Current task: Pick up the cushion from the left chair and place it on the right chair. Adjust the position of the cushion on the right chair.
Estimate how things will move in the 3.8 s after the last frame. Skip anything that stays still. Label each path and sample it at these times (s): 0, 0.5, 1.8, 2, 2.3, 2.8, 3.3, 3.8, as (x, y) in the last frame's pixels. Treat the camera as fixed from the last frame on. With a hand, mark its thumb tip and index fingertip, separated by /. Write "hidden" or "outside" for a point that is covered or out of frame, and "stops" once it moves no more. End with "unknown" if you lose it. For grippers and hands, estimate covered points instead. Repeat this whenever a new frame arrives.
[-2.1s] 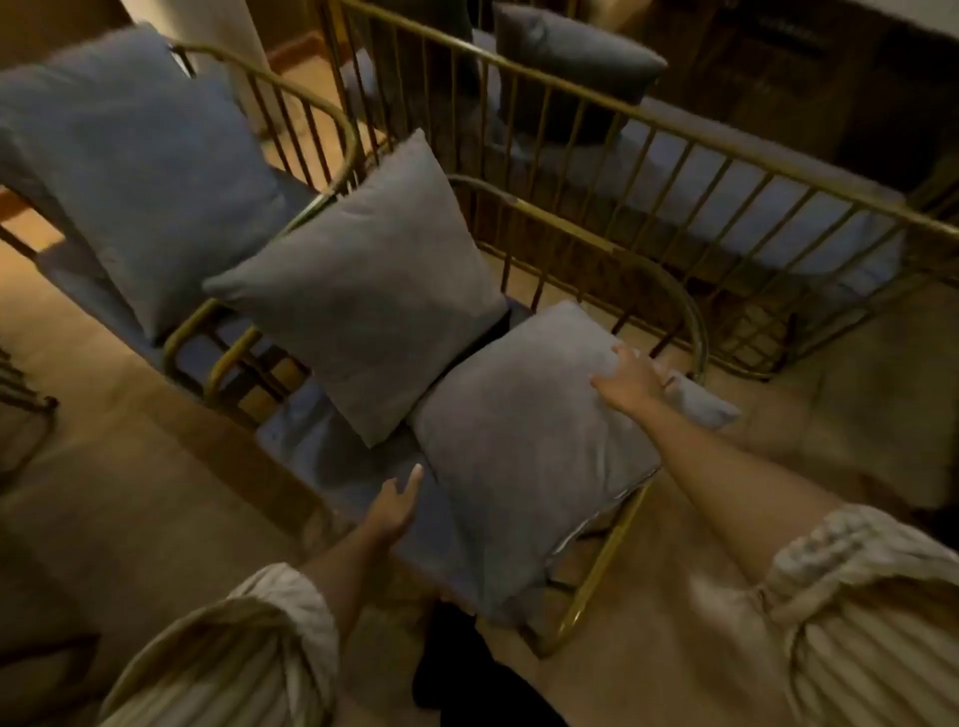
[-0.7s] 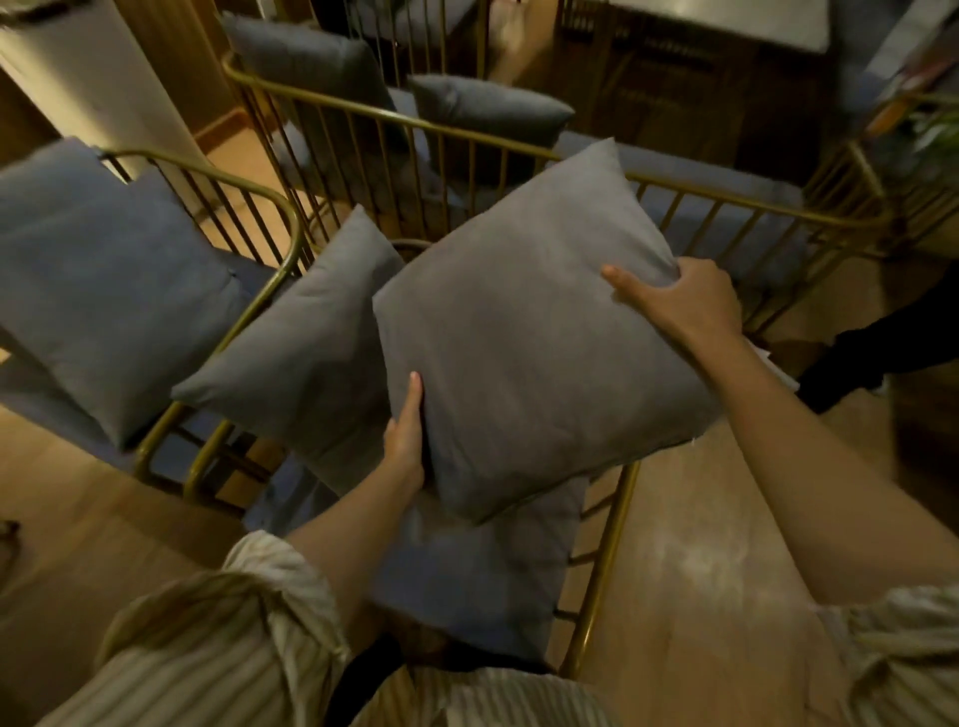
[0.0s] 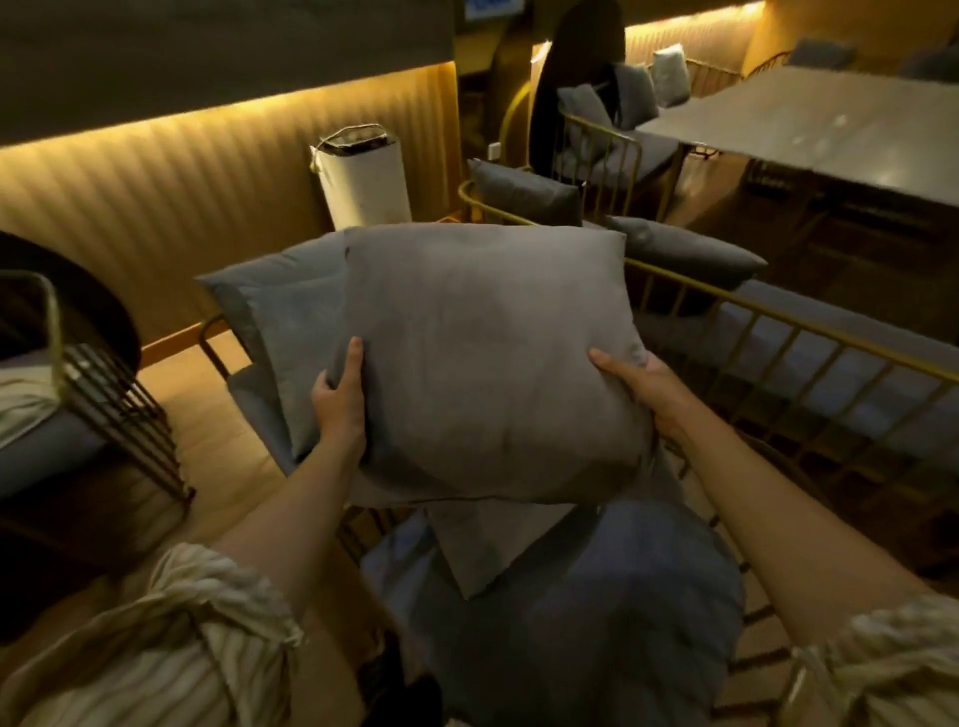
grey square cushion: (494, 364) (358, 289) (370, 313) stops
grey square cushion: (487, 537) (487, 537) (487, 537) (519, 476) (516, 481) (502, 463) (507, 448) (535, 580)
left hand: (358, 339)/(348, 359) (207, 244)/(219, 268) (377, 318)/(366, 292) (450, 357)/(444, 334) (493, 393)/(476, 360) (486, 393)/(479, 364) (488, 395)/(478, 372) (500, 497)/(485, 479)
right hand: (584, 345)/(602, 344) (383, 247)/(423, 247) (470, 323)/(488, 318) (516, 400)/(534, 403) (510, 483)/(537, 503) (537, 513)/(525, 542) (553, 498)/(537, 517) (601, 612)/(598, 640)

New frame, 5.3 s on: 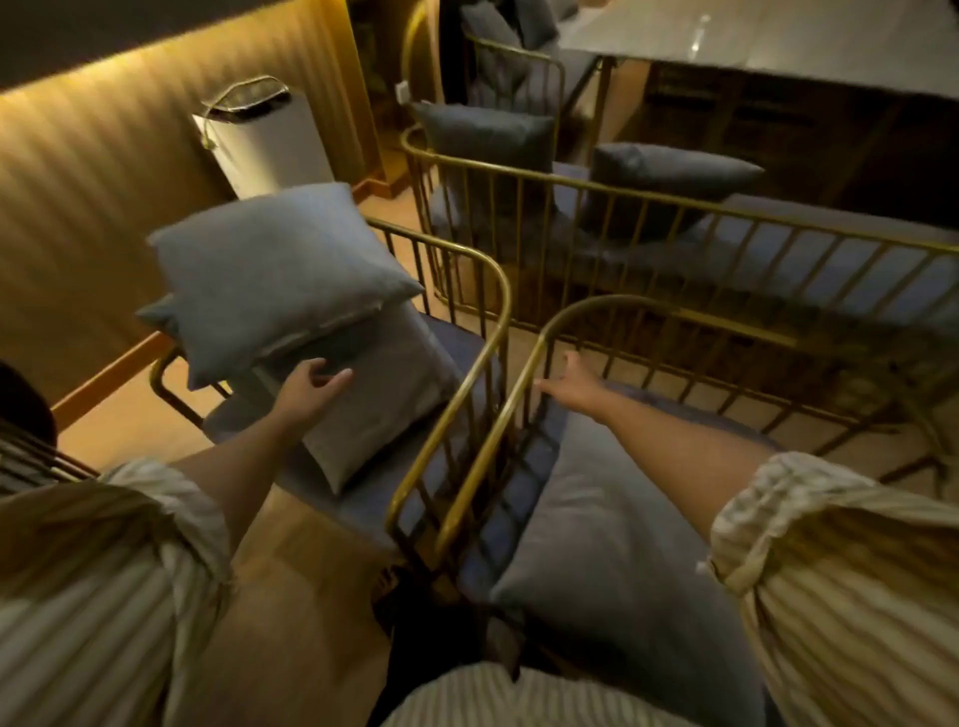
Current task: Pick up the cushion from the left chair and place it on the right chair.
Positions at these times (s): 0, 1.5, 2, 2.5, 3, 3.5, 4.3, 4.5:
grey square cushion: (277, 277) (299, 215) (547, 246) (760, 271) (741, 329) (730, 337) (657, 301) (657, 301)
left hand: (351, 375)/(323, 364) (216, 182)/(238, 231) (471, 194)/(462, 231) (682, 232)/(644, 249) (664, 306)/(618, 310) (617, 334)/(603, 322) (334, 381)/(324, 370) (290, 388)/(284, 389)
right hand: (533, 382)/(564, 358) (376, 179)/(411, 214) (652, 218)/(659, 254) (876, 285)/(883, 319) (826, 342)/(852, 376) (775, 363)/(800, 396) (469, 306)/(467, 307) (425, 307)/(434, 310)

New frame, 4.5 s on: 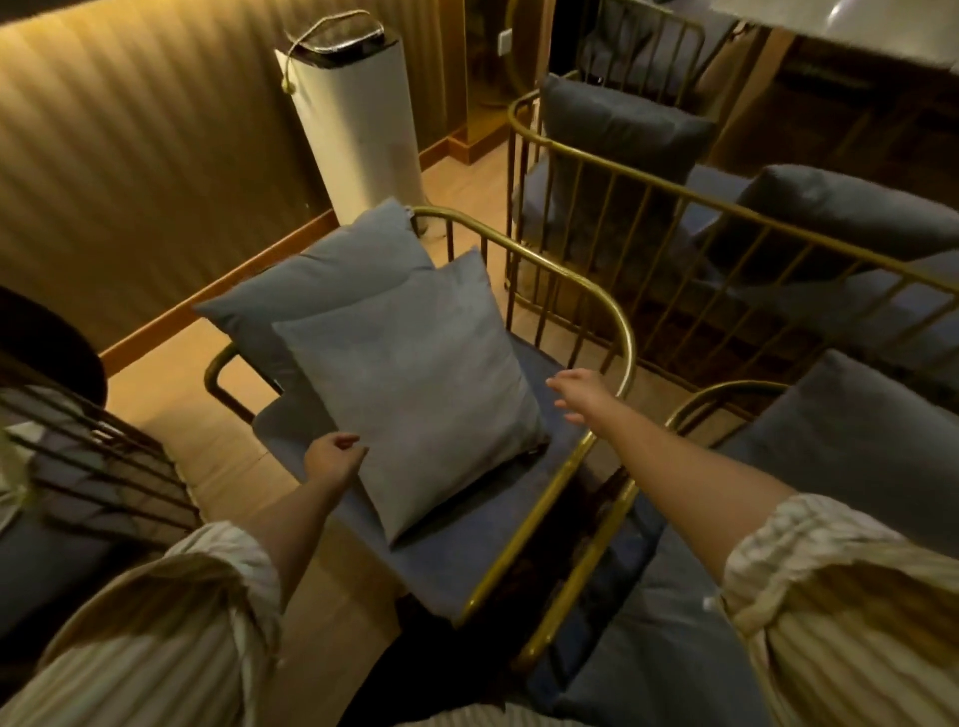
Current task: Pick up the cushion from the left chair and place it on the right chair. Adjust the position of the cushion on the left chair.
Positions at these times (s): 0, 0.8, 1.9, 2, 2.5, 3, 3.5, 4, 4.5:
blue-grey square cushion: (420, 387) (427, 395) (531, 311) (566, 328) (770, 569) (777, 698) (768, 677) (787, 662) (787, 662)
left hand: (366, 451)/(357, 446) (353, 386)/(335, 395) (411, 260)/(397, 282) (448, 275)/(413, 297) (727, 452)/(664, 426) (828, 692)/(752, 563) (741, 671)/(707, 565) (483, 460)/(431, 399) (320, 353)/(290, 296)
right hand: (546, 381)/(551, 380) (461, 307)/(500, 328) (607, 267)/(656, 252) (658, 296)/(713, 279) outside outside outside (648, 521)/(691, 488) (453, 403)/(495, 389)

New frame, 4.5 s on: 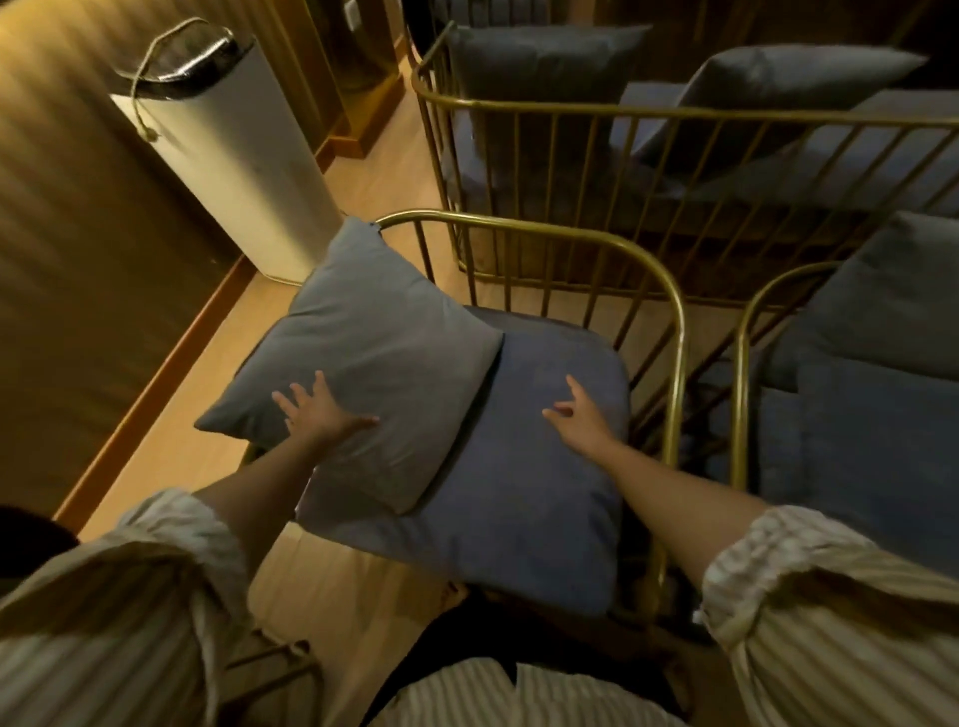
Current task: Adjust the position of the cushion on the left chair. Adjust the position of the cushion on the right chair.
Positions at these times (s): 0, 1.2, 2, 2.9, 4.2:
blue-grey square cushion: (884, 457) (884, 457) (884, 457) (884, 457) (890, 543)
blue-grey square cushion: (367, 367) (366, 352) (470, 441) (480, 427) (480, 427)
left hand: (378, 419)/(311, 371) (354, 337)/(298, 292) (414, 424)/(386, 406) (533, 482)/(512, 449) (929, 432)/(845, 442)
right hand: (543, 411)/(571, 377) (451, 371)/(439, 394) (529, 437)/(551, 452) (653, 461)/(693, 443) outside

